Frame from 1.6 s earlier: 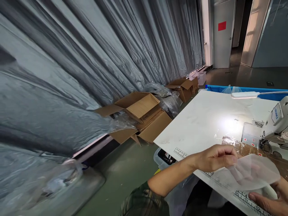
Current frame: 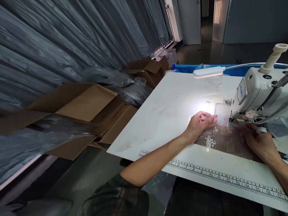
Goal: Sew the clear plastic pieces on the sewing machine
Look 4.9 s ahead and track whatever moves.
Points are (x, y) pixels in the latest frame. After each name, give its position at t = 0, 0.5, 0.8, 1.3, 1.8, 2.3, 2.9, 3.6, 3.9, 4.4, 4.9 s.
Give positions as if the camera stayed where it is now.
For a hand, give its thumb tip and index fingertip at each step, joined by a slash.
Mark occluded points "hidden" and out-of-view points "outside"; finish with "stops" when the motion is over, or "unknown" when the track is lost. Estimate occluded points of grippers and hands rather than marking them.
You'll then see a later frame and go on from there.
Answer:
clear plastic piece: (227, 133) (231, 141) (219, 135) (221, 136) (221, 137) (222, 138) stops
left hand: (215, 118)/(210, 117) (227, 149)/(229, 137) (221, 143)/(218, 125) (218, 136)/(215, 122) (218, 136)/(215, 123) (219, 136)/(215, 124) (222, 131)/(219, 128) (228, 131)/(229, 123) (226, 132)/(229, 122) stops
right hand: (239, 125)/(240, 130) (237, 137)/(242, 137) (229, 134)/(224, 129) (233, 137)/(224, 130) (238, 141)/(226, 137) (242, 140)/(230, 135) (239, 148)/(228, 145) (234, 140)/(227, 133) stops

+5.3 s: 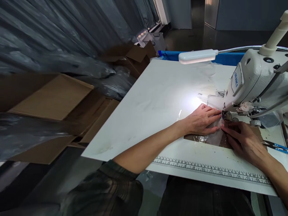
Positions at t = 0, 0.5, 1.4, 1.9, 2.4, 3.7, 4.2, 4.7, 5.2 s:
clear plastic piece: (216, 133) (216, 132) (216, 131) (216, 132) (216, 132) (217, 128) (217, 126) (217, 124) (216, 121)
left hand: (219, 128)/(221, 117) (220, 128)/(221, 118) (221, 129)/(221, 118) (220, 129)/(222, 117) (220, 130)/(221, 116) (217, 134)/(219, 126) (220, 127)/(218, 118) (218, 119)/(218, 111) (215, 135)/(218, 130)
right hand: (228, 135)/(221, 128) (228, 135)/(220, 128) (228, 134)/(220, 128) (228, 134)/(220, 127) (228, 135)/(221, 128) (228, 133)/(221, 125) (228, 134)/(221, 126) (232, 130)/(224, 122) (235, 127)/(227, 126)

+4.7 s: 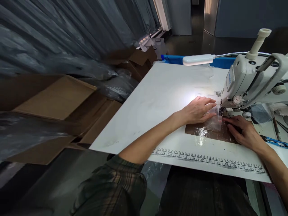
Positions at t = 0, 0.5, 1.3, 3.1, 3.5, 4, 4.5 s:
clear plastic piece: (214, 120) (213, 117) (213, 110) (211, 108) (211, 105) (210, 100) (202, 77)
left hand: (215, 115)/(216, 108) (213, 129)/(215, 126) (214, 133)/(213, 130) (214, 128)/(219, 115) (211, 110)/(214, 92) (213, 110)/(213, 103) (209, 82)/(208, 82)
right hand: (228, 125)/(221, 118) (231, 122)/(223, 122) (224, 126)/(217, 121) (232, 114)/(229, 117) (231, 121)/(228, 116) (230, 122)/(227, 116) (230, 121)/(226, 115)

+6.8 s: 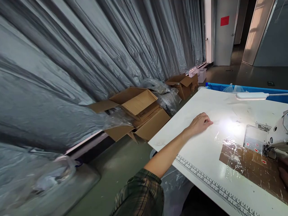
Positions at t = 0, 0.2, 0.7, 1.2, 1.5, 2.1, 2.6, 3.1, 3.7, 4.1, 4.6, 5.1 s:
clear plastic piece: (215, 121) (214, 121) (214, 121) (238, 142) (261, 190) (264, 175) (259, 165) (261, 162) (264, 187) (268, 162) (271, 157) (271, 174)
left hand: (212, 123)/(210, 125) (210, 122)/(209, 125) (210, 121)/(206, 124) (238, 142)/(234, 147) (270, 202)/(268, 195) (265, 176)/(258, 175) (252, 147)/(248, 147) (253, 136)/(242, 139) (266, 170)/(249, 162) (250, 142)/(250, 140) (256, 136)/(260, 137) (257, 186)/(263, 174)

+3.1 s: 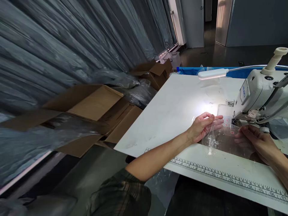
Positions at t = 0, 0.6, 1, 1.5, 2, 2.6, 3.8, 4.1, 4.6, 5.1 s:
clear plastic piece: (228, 135) (229, 156) (235, 133) (238, 128) (236, 142) (222, 138) (223, 137) (223, 138) stops
left hand: (219, 115)/(212, 120) (229, 142)/(218, 138) (221, 121)/(222, 118) (225, 114)/(229, 114) (225, 156)/(231, 144) (217, 135)/(217, 119) (216, 129)/(211, 114) (216, 129)/(212, 114) (230, 137)/(228, 131) (231, 131)/(230, 121)
right hand: (240, 126)/(239, 133) (243, 166)/(237, 161) (247, 132)/(253, 139) unknown

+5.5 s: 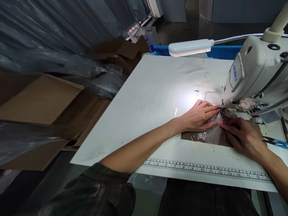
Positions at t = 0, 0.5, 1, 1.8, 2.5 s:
clear plastic piece: (213, 131) (213, 131) (214, 130) (215, 129) (215, 123)
left hand: (217, 122)/(219, 112) (216, 123)/(220, 114) (217, 123)/(220, 113) (216, 131)/(218, 126) (218, 125)/(218, 116)

